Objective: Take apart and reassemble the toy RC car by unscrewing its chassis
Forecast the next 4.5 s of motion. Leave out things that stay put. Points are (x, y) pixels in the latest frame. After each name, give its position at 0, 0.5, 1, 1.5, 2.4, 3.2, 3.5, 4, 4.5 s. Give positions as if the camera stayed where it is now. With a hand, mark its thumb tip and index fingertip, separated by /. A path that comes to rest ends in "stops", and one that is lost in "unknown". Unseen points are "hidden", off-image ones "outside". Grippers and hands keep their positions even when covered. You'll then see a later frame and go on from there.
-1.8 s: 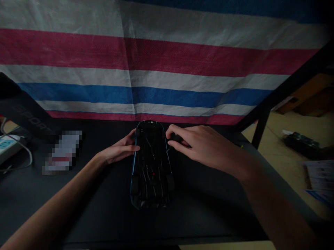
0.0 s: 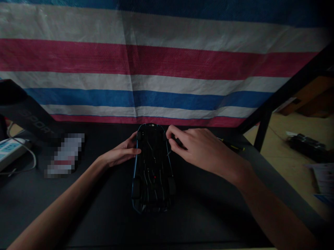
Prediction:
black-handled screwdriver: (176, 142) (174, 141) (174, 143) (173, 142) (173, 142) (173, 140) (174, 142) (155, 133) (143, 141)
right hand: (173, 143)/(168, 140) (171, 143)/(169, 141) (169, 145)/(164, 144) (169, 143)/(166, 142) (167, 143)/(169, 141) (169, 140)/(167, 140) (173, 143)/(169, 140) (145, 138)/(148, 138) (134, 146)/(136, 146)

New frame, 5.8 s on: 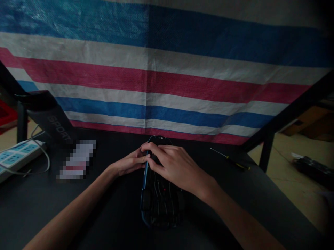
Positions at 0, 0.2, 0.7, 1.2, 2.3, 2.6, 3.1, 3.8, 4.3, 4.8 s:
black-handled screwdriver: (152, 157) (153, 154) (152, 158) (156, 155) (156, 155) (154, 154) (157, 151) (169, 148) (191, 171) (190, 171)
right hand: (149, 159)/(143, 153) (149, 158)/(145, 152) (146, 159)/(142, 154) (150, 156)/(146, 153) (148, 158)/(147, 153) (148, 155)/(147, 152) (150, 152)/(151, 149) (167, 140)/(168, 145) (184, 160)/(186, 166) (185, 155)/(186, 157)

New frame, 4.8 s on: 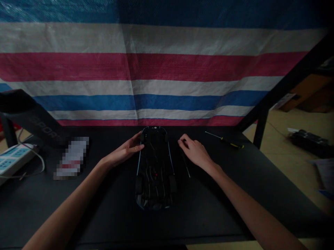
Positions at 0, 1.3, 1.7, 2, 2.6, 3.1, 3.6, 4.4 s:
black-handled screwdriver: (185, 157) (184, 156) (184, 156) (184, 156) (184, 156) (185, 158) (184, 157) (185, 143)
left hand: (144, 147)/(146, 131) (139, 145)/(143, 136) (139, 145)/(144, 135) (139, 145)/(144, 135) (139, 145)/(144, 135) (139, 142)/(144, 134) (139, 138)/(142, 132) (140, 139)/(143, 132)
right hand: (179, 142)/(180, 144) (180, 142)/(177, 142) (180, 142)/(177, 142) (180, 142)/(177, 142) (180, 142)/(177, 143) (177, 143)/(176, 143) (180, 153)/(177, 148) (181, 140)/(181, 131)

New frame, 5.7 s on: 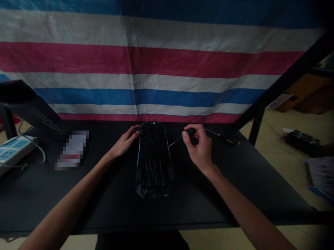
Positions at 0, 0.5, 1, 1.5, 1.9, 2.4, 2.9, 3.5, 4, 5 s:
black-handled screwdriver: (183, 137) (181, 141) (181, 139) (179, 137) (180, 137) (180, 138) (178, 138) (179, 139) (173, 134) (173, 132)
left hand: (139, 132)/(142, 127) (143, 137)/(143, 127) (143, 137)/(143, 127) (143, 137)/(143, 128) (142, 135)/(143, 127) (110, 124)/(99, 117) (113, 126)/(102, 118) (135, 129)/(139, 126) (165, 152)/(165, 145) (164, 160)/(166, 145)
right hand: (183, 134)/(184, 131) (179, 139)/(180, 136) (178, 138)/(178, 130) (180, 139)/(178, 129) (178, 138)/(178, 131) (178, 138)/(177, 131) (178, 138)/(177, 131) (176, 139)/(175, 129) (171, 137)/(167, 132) (168, 134)/(166, 133)

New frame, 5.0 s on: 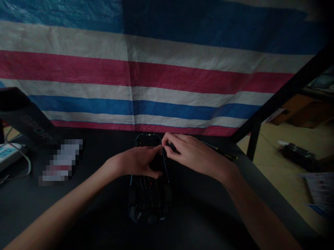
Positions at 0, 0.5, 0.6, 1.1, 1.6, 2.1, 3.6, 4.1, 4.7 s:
right hand: (166, 149)/(164, 148) (164, 149)/(163, 151) (164, 150)/(161, 151) (166, 152)/(162, 147) (165, 150)/(162, 147) (165, 150)/(162, 149) (167, 150)/(164, 149) (165, 151)/(160, 152) (165, 153)/(163, 156)

